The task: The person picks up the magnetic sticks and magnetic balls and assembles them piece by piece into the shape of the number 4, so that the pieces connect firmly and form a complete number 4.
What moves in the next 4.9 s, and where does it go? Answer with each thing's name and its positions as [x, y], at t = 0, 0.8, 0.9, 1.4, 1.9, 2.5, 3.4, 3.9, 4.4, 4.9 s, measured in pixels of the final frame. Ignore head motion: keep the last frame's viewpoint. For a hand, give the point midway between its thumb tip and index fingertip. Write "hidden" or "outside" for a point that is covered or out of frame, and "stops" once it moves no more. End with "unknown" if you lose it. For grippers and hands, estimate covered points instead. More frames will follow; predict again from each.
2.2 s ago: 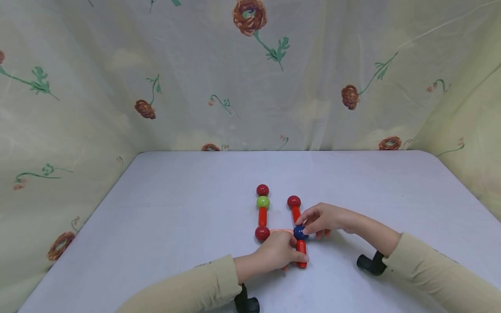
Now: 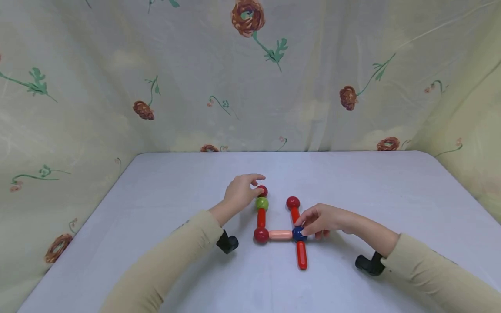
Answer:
red magnetic ball: [262, 191] [262, 192] [261, 192] [262, 189] [276, 209] [288, 260] [297, 272] [298, 273] [301, 273] hidden
left hand: [269, 183] [267, 187] [267, 187] [269, 186] [283, 205] [296, 254] [302, 265] stops

